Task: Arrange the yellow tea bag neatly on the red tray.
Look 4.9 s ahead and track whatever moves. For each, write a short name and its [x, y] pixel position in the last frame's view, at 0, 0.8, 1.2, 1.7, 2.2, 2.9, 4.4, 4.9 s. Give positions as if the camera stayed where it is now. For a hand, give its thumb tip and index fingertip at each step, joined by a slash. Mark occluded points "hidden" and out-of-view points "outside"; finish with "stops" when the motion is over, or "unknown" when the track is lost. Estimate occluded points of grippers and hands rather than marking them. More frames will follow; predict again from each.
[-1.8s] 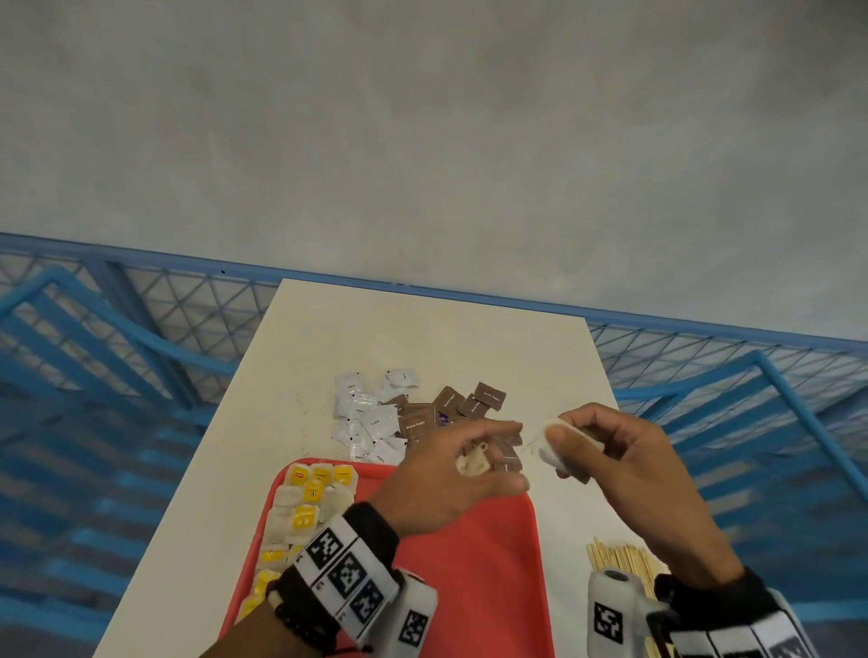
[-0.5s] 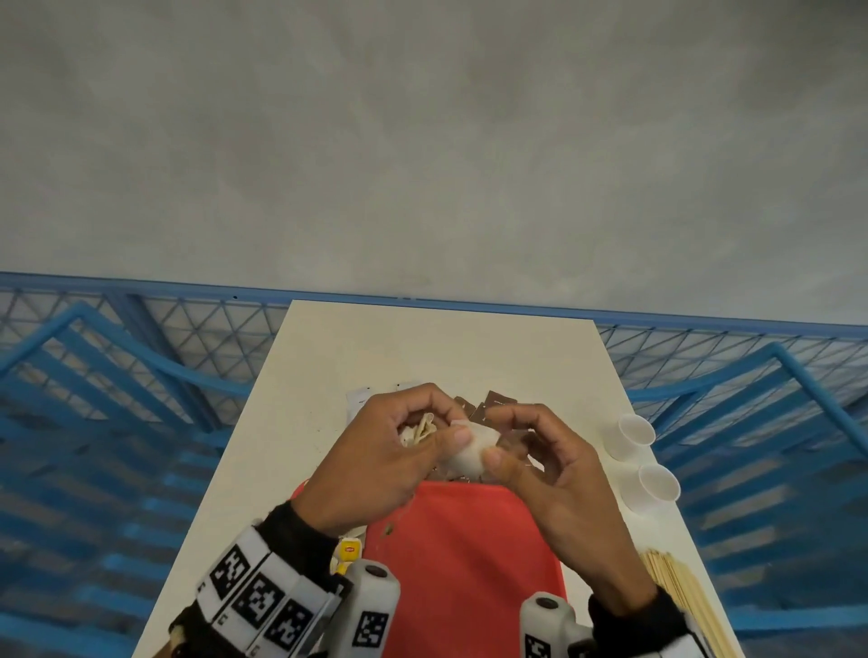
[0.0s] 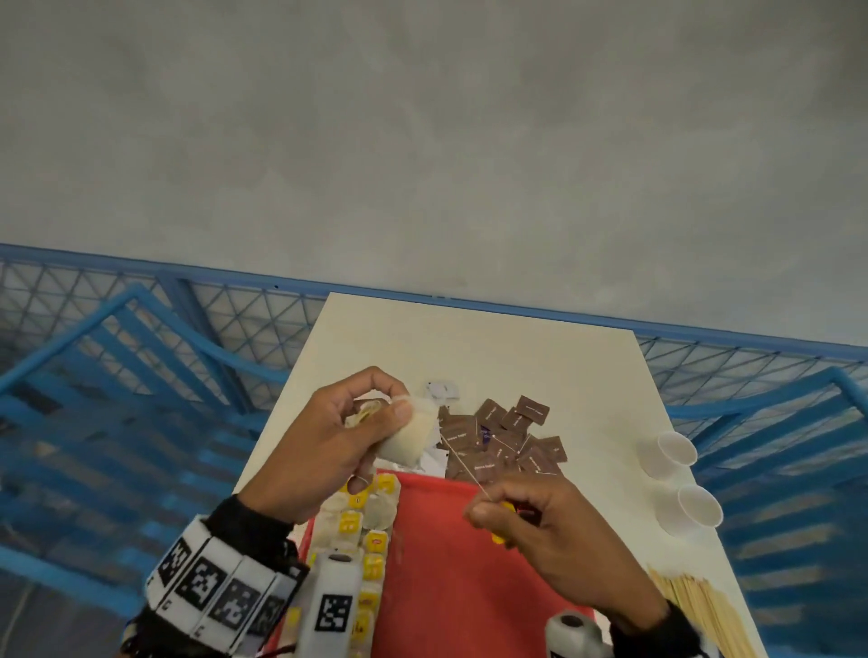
tea bag with yellow tag: [408, 434] [321, 500] [341, 498] [343, 474] [381, 528] [368, 529] hidden hidden
tea bag with green tag: hidden hidden hidden hidden hidden hidden [534, 495] [450, 515]
left hand: [408, 403]/[406, 413] [311, 478]/[308, 497] [316, 478]/[325, 481] [319, 453]/[326, 453] [231, 475]/[247, 478] [222, 470]/[250, 477] [529, 507]/[525, 438] [467, 520]/[474, 532]
right hand: [472, 508]/[468, 521] [409, 464]/[398, 466] [352, 492]/[350, 487] [335, 458]/[341, 453] [378, 526]/[380, 539] [338, 523]/[345, 498] [591, 442]/[544, 453] [551, 452]/[519, 440]

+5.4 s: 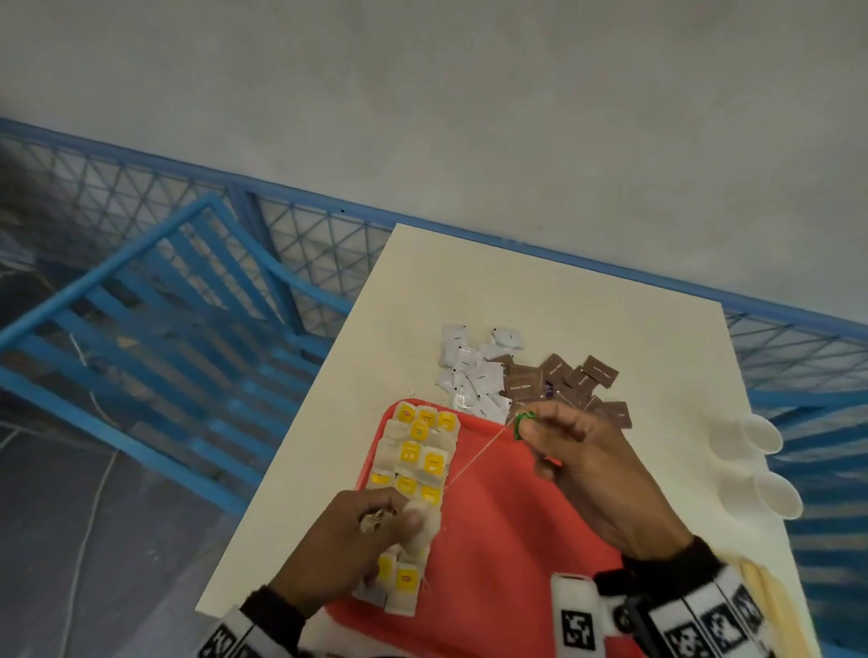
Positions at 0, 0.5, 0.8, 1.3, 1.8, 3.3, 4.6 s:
tea bag with green tag: [419, 521] [368, 493] [354, 451] [373, 471] [371, 467] hidden [377, 468]
tea bag with yellow tag: hidden hidden hidden hidden hidden [488, 445] [410, 481]
left hand: [425, 509]/[417, 534] [362, 477]/[371, 491] [359, 458]/[362, 456] [312, 448]/[318, 444] [255, 421]/[305, 445] [419, 426]/[444, 439] [326, 451]/[326, 462]
right hand: [516, 431]/[513, 423] [381, 483]/[381, 483] [363, 452]/[374, 456] [387, 480]/[398, 489] [372, 470]/[389, 472] [499, 433]/[494, 427] [414, 489]/[426, 498]

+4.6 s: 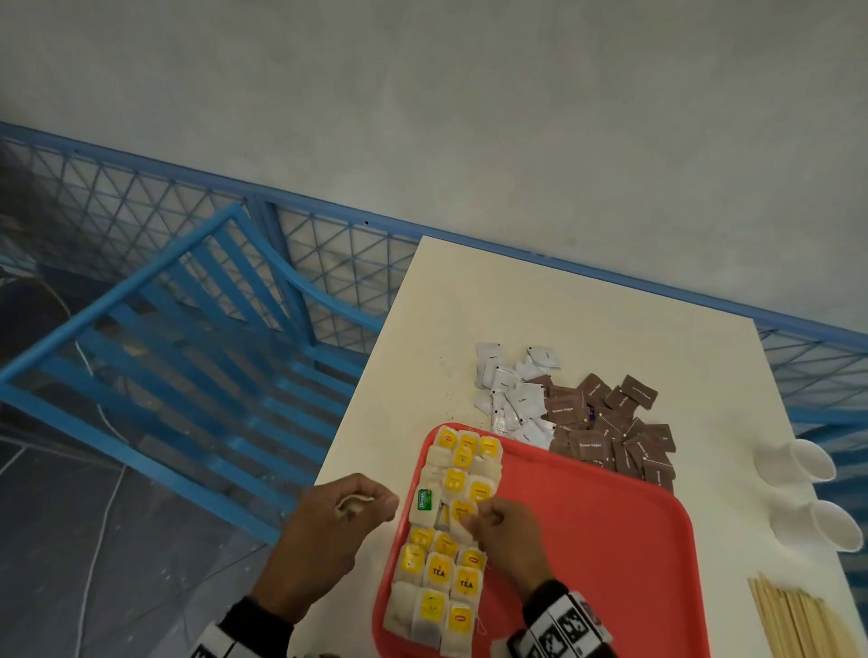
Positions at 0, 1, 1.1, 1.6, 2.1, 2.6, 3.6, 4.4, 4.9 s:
plain-faced tea bag: hidden [421, 492] [446, 503] [558, 534] [551, 537] [512, 497] [478, 532] hidden hidden
tea bag with yellow tag: hidden hidden hidden hidden hidden hidden [404, 559] [524, 590] [516, 594]
left hand: [392, 493]/[394, 507] [399, 444]/[457, 454] [431, 454]/[482, 462] [580, 558]/[544, 475] [527, 508]/[524, 521] [487, 487]/[486, 495] [385, 464]/[435, 495] [497, 486]/[550, 530] [496, 481]/[547, 522]
right hand: [465, 522]/[481, 535] [424, 484]/[430, 491] [455, 486]/[454, 499] [554, 517]/[575, 540] [564, 549]/[570, 555] [510, 505]/[520, 513] [473, 504]/[502, 510] [533, 580]/[541, 579] [527, 593]/[536, 589]

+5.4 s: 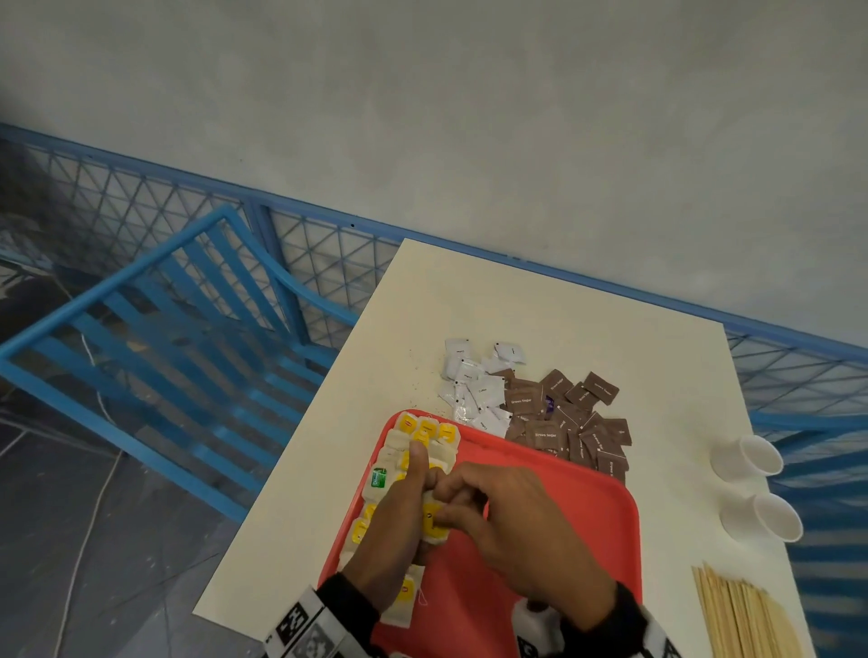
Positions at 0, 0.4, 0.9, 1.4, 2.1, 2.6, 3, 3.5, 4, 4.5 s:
tea bag with yellow tag: [434, 518] [434, 489] [461, 462] [464, 446] [510, 453] [442, 427] [396, 470] [359, 521] [372, 502] hidden
tea bag with yellow tag: hidden hidden hidden hidden [421, 452] [376, 419] [339, 474] [282, 530] [284, 521] [356, 498]
left hand: [418, 442]/[466, 499] [406, 425]/[451, 470] [471, 453]/[476, 456] [485, 466]/[484, 449] [477, 438]/[473, 427] [433, 401]/[433, 411] [390, 469]/[387, 470] [311, 520]/[312, 525] [276, 464]/[312, 498] [340, 431]/[397, 452]
right hand: [434, 510]/[439, 511] [441, 491]/[439, 486] [474, 456]/[466, 442] [484, 445]/[481, 425] [505, 450]/[502, 430] [448, 417]/[450, 418] [392, 452]/[396, 456] [372, 515]/[366, 514] [373, 498]/[378, 485] [360, 486]/[366, 495]

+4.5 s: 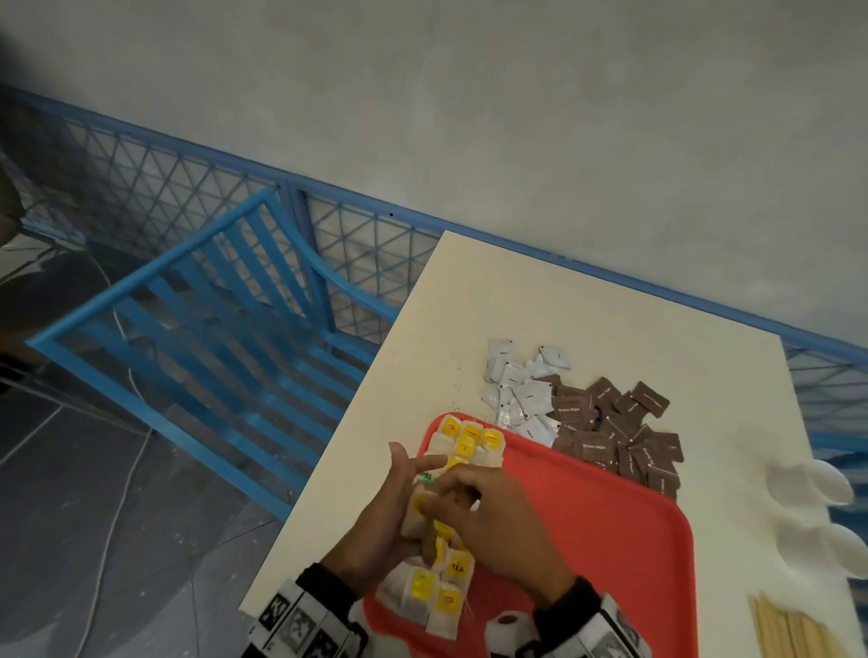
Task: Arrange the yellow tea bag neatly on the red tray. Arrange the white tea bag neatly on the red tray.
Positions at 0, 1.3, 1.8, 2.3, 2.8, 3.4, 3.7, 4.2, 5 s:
tea bag with yellow tag: [418, 511] [488, 494] [442, 520] [445, 508] stops
bunch of white tea packets: hidden hidden hidden hidden hidden hidden hidden [463, 397] [537, 446]
left hand: [405, 442]/[458, 465] [476, 493]/[470, 485] [396, 527]/[403, 530] [420, 540]/[434, 522] [462, 444]/[444, 455] [518, 383]/[495, 378] [528, 334]/[529, 375] [476, 367]/[484, 384] [536, 375]/[580, 407]
right hand: [425, 502]/[434, 513] [488, 481]/[492, 487] [441, 515]/[444, 523] [439, 512]/[446, 506] [557, 431]/[553, 439] [554, 412]/[561, 417] [547, 385]/[553, 388] [513, 411]/[501, 382] [547, 419]/[546, 413]

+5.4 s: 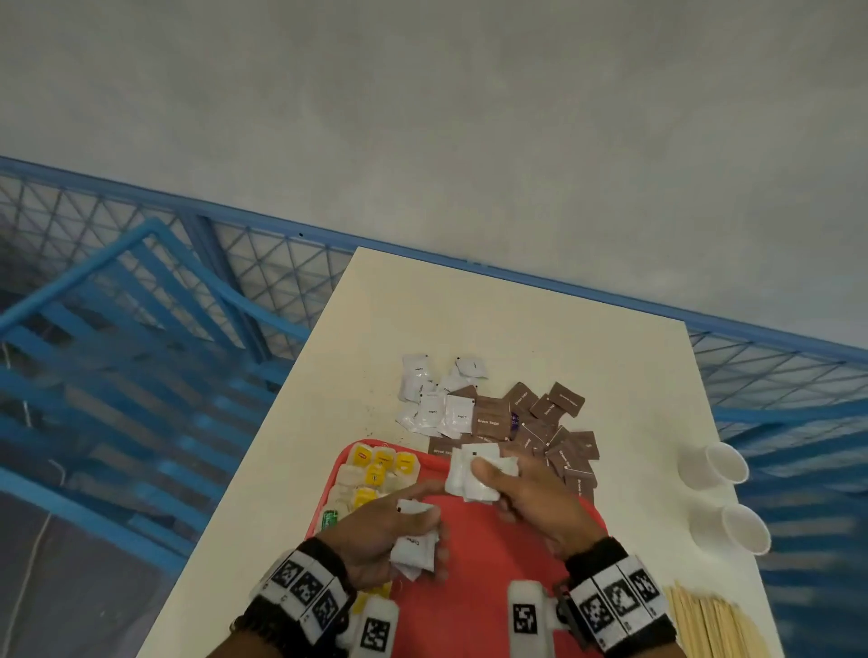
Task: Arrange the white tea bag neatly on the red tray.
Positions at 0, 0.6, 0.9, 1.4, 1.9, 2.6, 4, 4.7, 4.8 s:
bunch of white tea packets: [415, 539] [406, 587] [408, 608] [384, 603] [360, 588] [304, 590] [398, 597] [309, 615] [308, 611]
white tea packet: [479, 472] [425, 566] [449, 589] [435, 579] [424, 534] [431, 491] stops
white tea packet: hidden hidden hidden hidden hidden hidden [455, 590] [461, 503] [460, 502]
left hand: [453, 515]/[466, 500] [432, 527]/[450, 553] [450, 577]/[444, 570] [431, 584]/[437, 573] [396, 565]/[386, 577] [337, 559]/[343, 562] [443, 569]/[432, 587] [336, 586]/[338, 603] [346, 576]/[341, 595]
right hand: [470, 460]/[468, 476] [432, 546]/[452, 512] [448, 574]/[458, 571] [409, 551]/[413, 557] [431, 537]/[435, 557] [431, 488]/[454, 497] [463, 588]/[462, 588] [463, 496]/[483, 502] [458, 499]/[482, 503]

